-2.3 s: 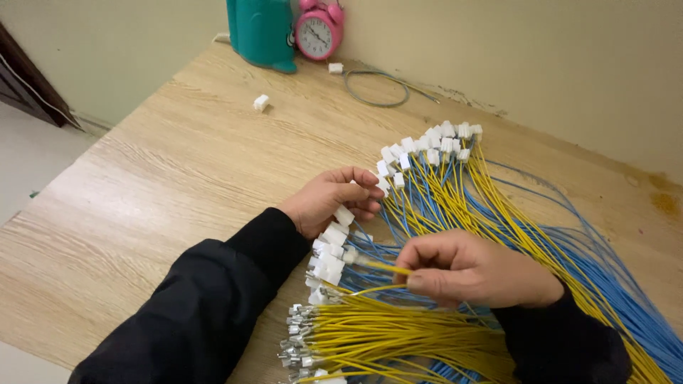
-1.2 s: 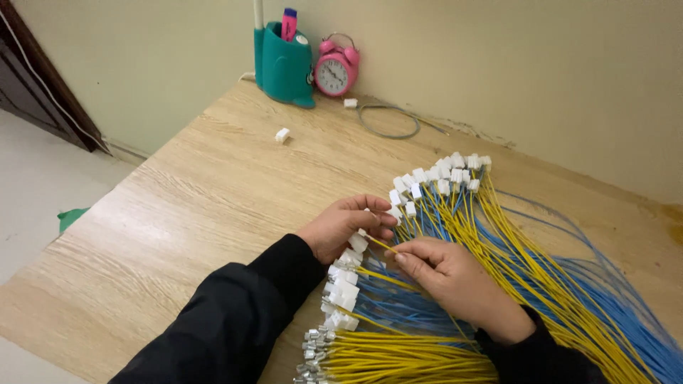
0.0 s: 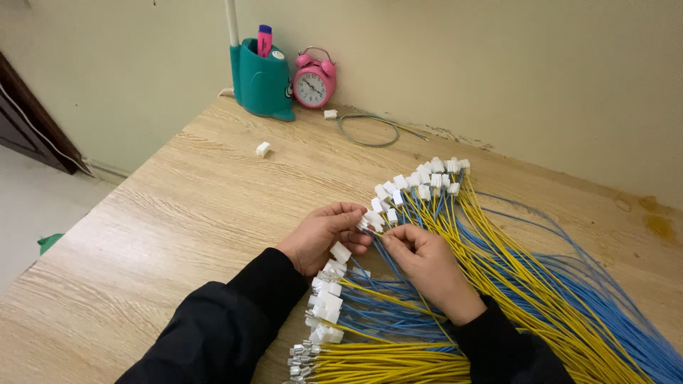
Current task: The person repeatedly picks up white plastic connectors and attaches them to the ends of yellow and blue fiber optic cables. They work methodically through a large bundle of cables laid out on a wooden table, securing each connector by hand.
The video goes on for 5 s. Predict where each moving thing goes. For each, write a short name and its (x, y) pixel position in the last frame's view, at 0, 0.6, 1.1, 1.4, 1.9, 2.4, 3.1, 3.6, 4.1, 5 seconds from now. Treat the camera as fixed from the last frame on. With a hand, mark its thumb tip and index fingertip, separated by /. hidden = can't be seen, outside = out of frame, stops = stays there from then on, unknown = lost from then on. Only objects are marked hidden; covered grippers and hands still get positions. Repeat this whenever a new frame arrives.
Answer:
right hand: (385, 239)/(380, 242) (389, 240)/(386, 248) (387, 242)/(388, 250) (387, 243)/(390, 251) (386, 243)/(390, 250) (386, 239)/(388, 247) (383, 236)/(380, 237) (386, 233)/(385, 235) (383, 232)/(384, 234) (388, 228)/(386, 229)

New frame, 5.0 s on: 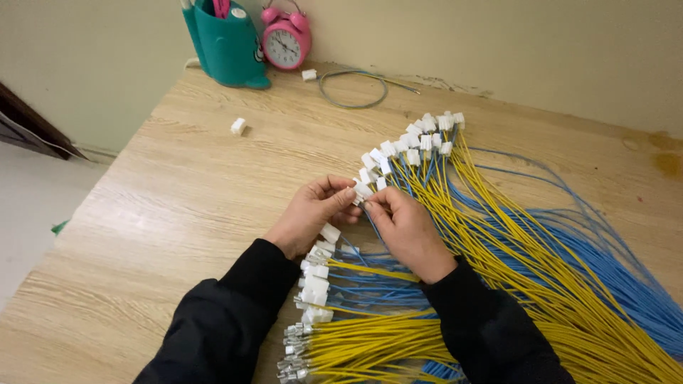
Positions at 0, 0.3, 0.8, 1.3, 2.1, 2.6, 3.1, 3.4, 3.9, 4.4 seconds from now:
blue cable with white connector: (357, 197) (354, 199) (355, 196) (358, 186) stops
blue cable with white connector: (349, 251) (349, 251) (352, 249) (354, 228) (353, 230) (362, 217) (358, 209) stops
yellow cable with metal terminal: hidden hidden hidden hidden (360, 272) (360, 272) (344, 267) (357, 240) (376, 218) (378, 216)
left hand: (354, 191)/(354, 187) (355, 196)/(351, 180) (356, 202)/(352, 176) (345, 194)/(350, 187) (343, 197)/(348, 189) (360, 221)/(367, 204) (357, 212)/(364, 197) (357, 211)/(361, 201) stops
right hand: (372, 205)/(370, 205) (379, 242)/(368, 240) (382, 257)/(388, 255) (382, 241)/(390, 241) (377, 243)/(382, 243) (383, 234)/(388, 233) (350, 275)/(352, 268) (374, 243)/(370, 245) (389, 221)/(383, 228) (392, 220)/(389, 223)

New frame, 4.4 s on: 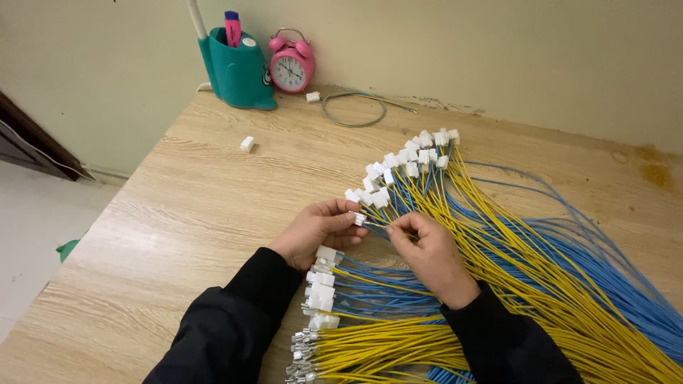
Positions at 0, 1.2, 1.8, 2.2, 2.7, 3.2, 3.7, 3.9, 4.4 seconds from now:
blue cable with white connector: hidden hidden hidden hidden (332, 253) (332, 253) (348, 223) (352, 222) (361, 223)
left hand: (355, 219)/(359, 213) (357, 217)/(359, 210) (359, 223)/(361, 215) (358, 216)/(360, 208) (359, 214)/(355, 205) (355, 216)/(354, 204) (345, 205)/(350, 202) (350, 202)/(351, 207) (350, 205)/(357, 214)
right hand: (391, 228)/(389, 231) (379, 227)/(382, 233) (375, 225)/(376, 231) (390, 213)/(386, 208) (367, 258)/(363, 252) (380, 268)/(383, 265) (378, 249)/(389, 247) (379, 248)/(387, 243) (386, 236)/(387, 236)

